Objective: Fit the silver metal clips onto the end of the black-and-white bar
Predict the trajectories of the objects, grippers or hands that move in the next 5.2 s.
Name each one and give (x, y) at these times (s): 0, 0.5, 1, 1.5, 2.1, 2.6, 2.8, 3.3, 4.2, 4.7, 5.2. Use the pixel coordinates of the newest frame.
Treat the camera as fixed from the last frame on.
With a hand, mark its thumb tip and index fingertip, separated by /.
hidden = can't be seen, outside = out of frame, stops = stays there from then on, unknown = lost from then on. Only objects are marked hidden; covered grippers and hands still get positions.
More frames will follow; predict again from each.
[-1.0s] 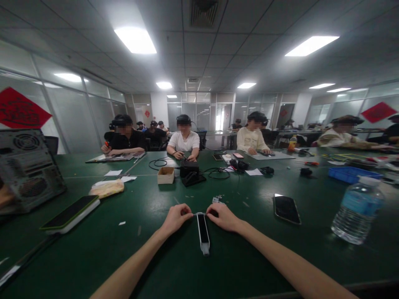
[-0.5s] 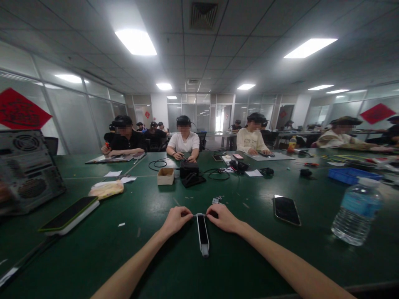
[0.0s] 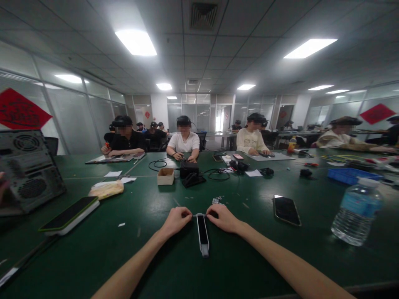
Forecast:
silver metal clip: hidden hidden hidden hidden hidden (220, 206) (220, 206) (220, 206) (219, 207) (203, 218) (204, 217)
left hand: (192, 216)/(193, 218) (191, 217)/(195, 216) (190, 219)/(194, 218) (191, 219)/(194, 217) (193, 219)/(197, 218) (194, 222)/(198, 216) (194, 223)/(200, 205) (195, 223)/(199, 208) (194, 223)/(200, 210) (199, 222)/(201, 220) (187, 214)/(189, 216)
right hand: (208, 216)/(207, 217) (209, 216)/(207, 217) (208, 216)/(208, 217) (209, 216)/(207, 217) (208, 217)/(207, 217) (223, 200)/(222, 200) (231, 200)/(228, 200) (225, 206)/(226, 206) (220, 204)/(221, 205) (204, 220)/(204, 220) (213, 213)/(211, 213)

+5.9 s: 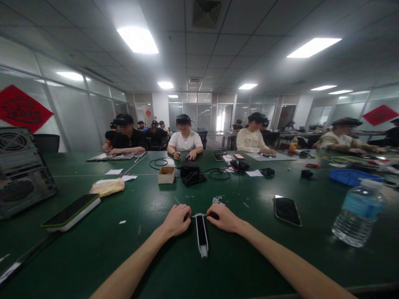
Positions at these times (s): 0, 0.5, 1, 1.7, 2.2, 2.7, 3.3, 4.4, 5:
right hand: (208, 218)/(208, 217) (208, 218)/(207, 217) (207, 217)/(206, 217) (207, 217)/(206, 217) (207, 218)/(206, 218) (207, 218)/(206, 217) (207, 218)/(206, 218) (208, 218)/(206, 217) (214, 207)/(214, 208)

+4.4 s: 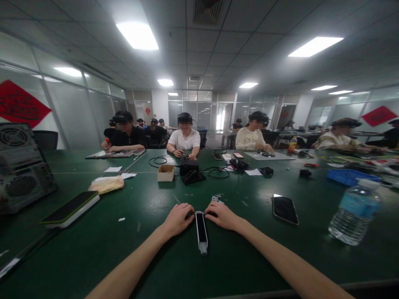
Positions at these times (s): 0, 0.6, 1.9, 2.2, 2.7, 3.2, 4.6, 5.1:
right hand: (207, 216)/(205, 215) (213, 206)/(213, 206) (219, 200)/(216, 197) (220, 200)/(217, 197) (223, 199)/(220, 199) stops

